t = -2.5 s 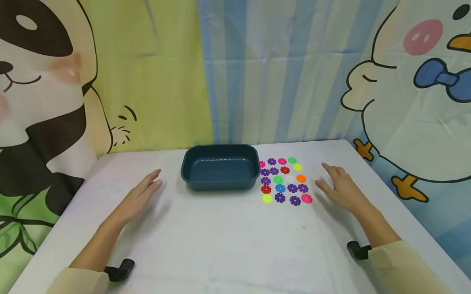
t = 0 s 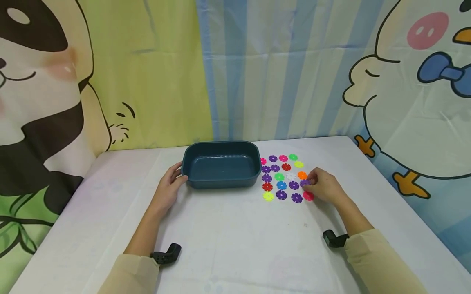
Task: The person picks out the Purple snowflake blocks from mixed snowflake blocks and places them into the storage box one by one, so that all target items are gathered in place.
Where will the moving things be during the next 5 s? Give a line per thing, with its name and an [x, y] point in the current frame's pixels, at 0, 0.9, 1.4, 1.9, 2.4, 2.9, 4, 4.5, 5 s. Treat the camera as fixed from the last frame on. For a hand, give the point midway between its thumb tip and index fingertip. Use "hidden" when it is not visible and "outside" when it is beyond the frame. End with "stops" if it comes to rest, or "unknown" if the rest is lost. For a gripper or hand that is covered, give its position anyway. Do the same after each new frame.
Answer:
purple snowflake block: [305, 183] [302, 175] [291, 167] [279, 160] [262, 152] [249, 148] [220, 146] [216, 149] [213, 154]
right hand: [305, 185] [303, 173] [293, 165] [280, 158] [263, 151] [249, 146] [220, 145] [216, 148] [213, 153]

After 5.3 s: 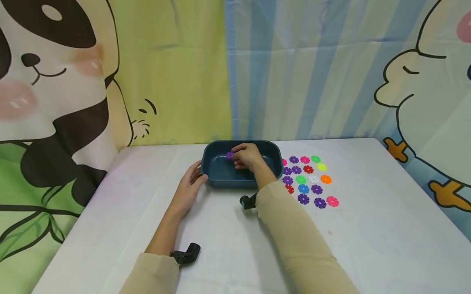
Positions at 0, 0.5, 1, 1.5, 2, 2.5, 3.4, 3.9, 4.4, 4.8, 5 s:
purple snowflake block: [230, 155] [224, 159] stops
right hand: [229, 154] [222, 159] [224, 160] [222, 159] [226, 153] [225, 153] [236, 159] [244, 162] [256, 165] [271, 165] [281, 165]

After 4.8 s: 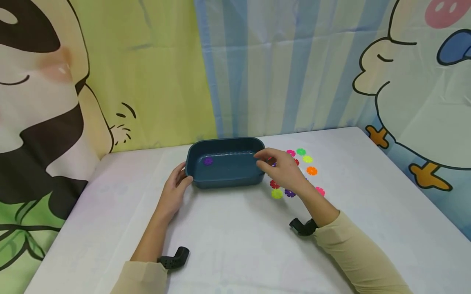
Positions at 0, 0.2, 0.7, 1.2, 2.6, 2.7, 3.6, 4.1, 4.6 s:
purple snowflake block: [302, 182] [302, 182] [302, 182] [302, 182] [304, 180] [304, 180] [302, 180] [300, 175] [297, 171]
right hand: [255, 161] [266, 161] [284, 164] [298, 170] [301, 182] [301, 182] [300, 181] [298, 174] [296, 170]

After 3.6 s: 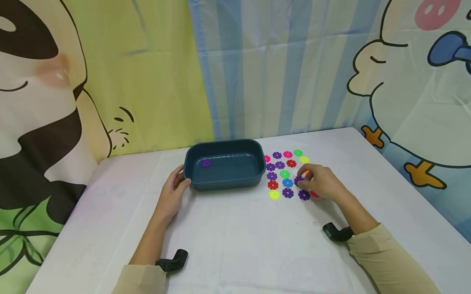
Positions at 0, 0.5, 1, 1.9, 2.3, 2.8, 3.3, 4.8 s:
purple snowflake block: [299, 180] [297, 175] [294, 172] [277, 153] [266, 149] [256, 146] [239, 147] [217, 152]
right hand: [297, 181] [295, 174] [293, 171] [277, 152] [267, 148] [257, 145] [239, 146] [216, 151]

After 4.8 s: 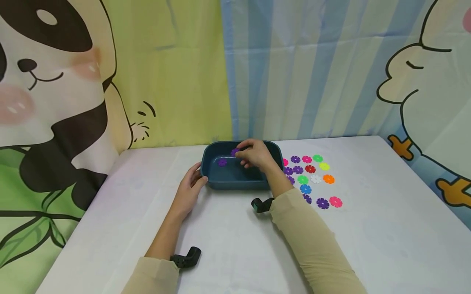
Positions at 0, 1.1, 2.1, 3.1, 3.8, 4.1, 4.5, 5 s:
purple snowflake block: [235, 152] [235, 161] stops
right hand: [234, 151] [232, 161] [237, 158] [242, 157] [253, 160] [258, 161] [267, 163] [284, 167]

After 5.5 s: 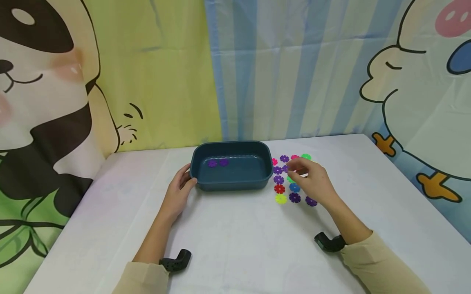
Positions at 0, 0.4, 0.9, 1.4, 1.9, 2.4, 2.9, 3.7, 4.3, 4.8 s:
purple snowflake block: [311, 201] [311, 201] [311, 201] [311, 201] [311, 199] [311, 199] [313, 201] [309, 181] [299, 158] [285, 149]
right hand: [287, 170] [295, 175] [301, 187] [305, 195] [308, 202] [309, 203] [310, 203] [307, 181] [298, 157] [285, 146]

